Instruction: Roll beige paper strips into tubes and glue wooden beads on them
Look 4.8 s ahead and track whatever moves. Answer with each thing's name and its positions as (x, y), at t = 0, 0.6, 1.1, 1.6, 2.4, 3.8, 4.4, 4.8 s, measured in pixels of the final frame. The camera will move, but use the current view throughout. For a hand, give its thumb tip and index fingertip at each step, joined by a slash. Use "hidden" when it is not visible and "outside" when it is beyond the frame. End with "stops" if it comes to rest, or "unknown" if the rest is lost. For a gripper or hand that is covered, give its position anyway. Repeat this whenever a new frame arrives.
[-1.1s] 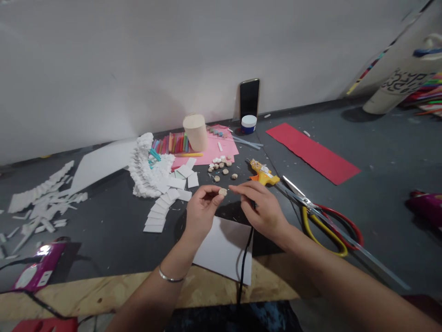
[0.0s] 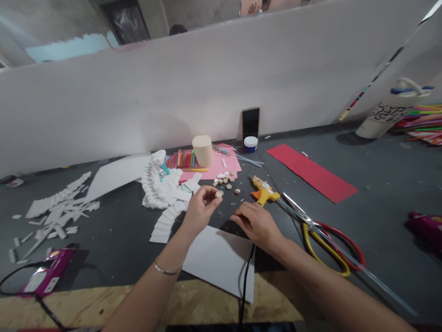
small round beige bead: (219, 194) (216, 202) (220, 194) (239, 206) (234, 206) (225, 200) (238, 206) (237, 204)
left hand: (222, 197)/(217, 193) (220, 204)/(218, 200) (215, 191)/(221, 190) (231, 210)/(240, 201) (217, 201)/(217, 216) (223, 207)/(226, 197) (231, 212)/(237, 205) (220, 204)/(219, 202)
right hand: (234, 215)/(237, 221) (234, 214)/(239, 222) (233, 218)/(235, 221) (236, 211)/(241, 203) (238, 208)/(237, 197) (238, 206)/(239, 194) (239, 210)/(236, 206) (238, 205)/(238, 208)

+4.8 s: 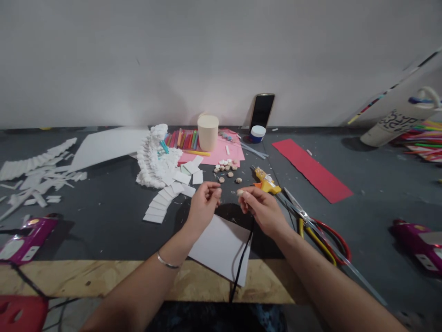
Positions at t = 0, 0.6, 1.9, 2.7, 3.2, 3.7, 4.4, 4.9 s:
small round beige bead: (240, 192) (239, 198) (232, 167) (224, 183) (224, 183) (224, 183) (227, 189) (228, 189)
left hand: (221, 189)/(220, 187) (242, 207)/(236, 206) (223, 195)/(221, 201) (217, 192)/(216, 208) (223, 195)/(222, 207) (227, 196)/(227, 193) (176, 181)/(178, 179) (223, 190)/(225, 182)
right hand: (241, 193)/(239, 195) (240, 194)/(244, 205) (234, 174)/(230, 165) (230, 165)/(229, 168) (242, 181)/(244, 192) (229, 197)/(224, 201) (229, 194)/(225, 189) (229, 187)/(228, 176)

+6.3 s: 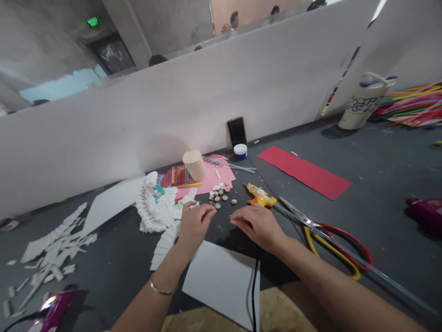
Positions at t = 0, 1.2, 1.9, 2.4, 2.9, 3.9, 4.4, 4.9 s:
beige paper roll: (194, 166) (195, 157) (237, 212) (238, 208) (244, 215) (242, 226) (254, 221) (243, 226)
left hand: (213, 208)/(215, 209) (196, 158)/(181, 144) (226, 220)/(207, 192) (197, 193)/(201, 200) (182, 200)/(184, 214) (142, 219)/(151, 227) (197, 207)/(203, 218) (214, 211)/(221, 223)
right hand: (234, 218)/(234, 218) (236, 214)/(230, 211) (234, 215)/(239, 196) (256, 194)/(231, 211) (248, 200)/(232, 202) (252, 219)/(246, 186) (264, 204)/(242, 210) (253, 208)/(228, 213)

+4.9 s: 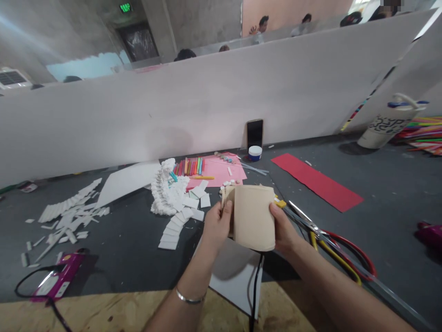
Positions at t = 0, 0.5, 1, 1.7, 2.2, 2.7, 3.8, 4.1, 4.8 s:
beige paper roll: (253, 218) (233, 226) (229, 247) (234, 243) (220, 242) (254, 214) (267, 212) (255, 214) (256, 210)
left hand: (228, 200)/(232, 212) (199, 192)/(201, 203) (207, 195)/(211, 200) (202, 196)/(205, 196) (205, 192)/(204, 194) (192, 192)/(193, 203) (208, 195)/(211, 204) (230, 200)/(236, 207) (195, 193)/(197, 207)
right hand: (269, 201)/(241, 204) (257, 197)/(248, 193) (244, 219)/(245, 208) (256, 251)/(240, 221) (216, 277)/(219, 216) (265, 206)/(247, 202) (278, 199)/(264, 203) (272, 202)/(249, 201) (271, 194)/(248, 202)

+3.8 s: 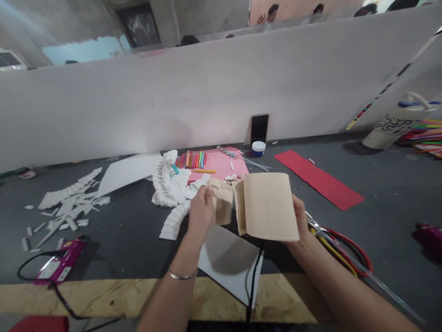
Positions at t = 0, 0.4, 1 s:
beige paper roll: (269, 207) (257, 208) (259, 204)
left hand: (210, 188)/(212, 197) (233, 193)/(237, 200) (197, 185)/(199, 198)
right hand: (282, 194)/(267, 197) (275, 197)/(251, 195) (274, 189)/(250, 196)

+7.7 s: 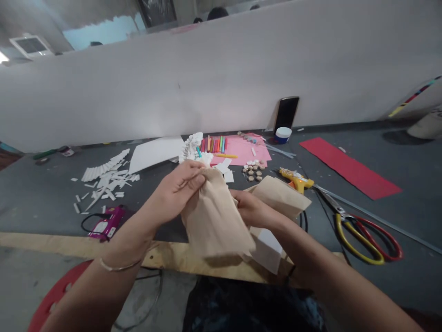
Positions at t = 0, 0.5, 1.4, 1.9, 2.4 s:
left hand: (203, 179)/(209, 185) (200, 176)/(199, 186) (154, 182)/(152, 182) (150, 181)/(158, 177) (145, 181)/(151, 176)
right hand: (220, 213)/(218, 207) (225, 214)/(219, 209) (207, 233)/(208, 229) (205, 226)/(220, 230) (204, 225)/(220, 229)

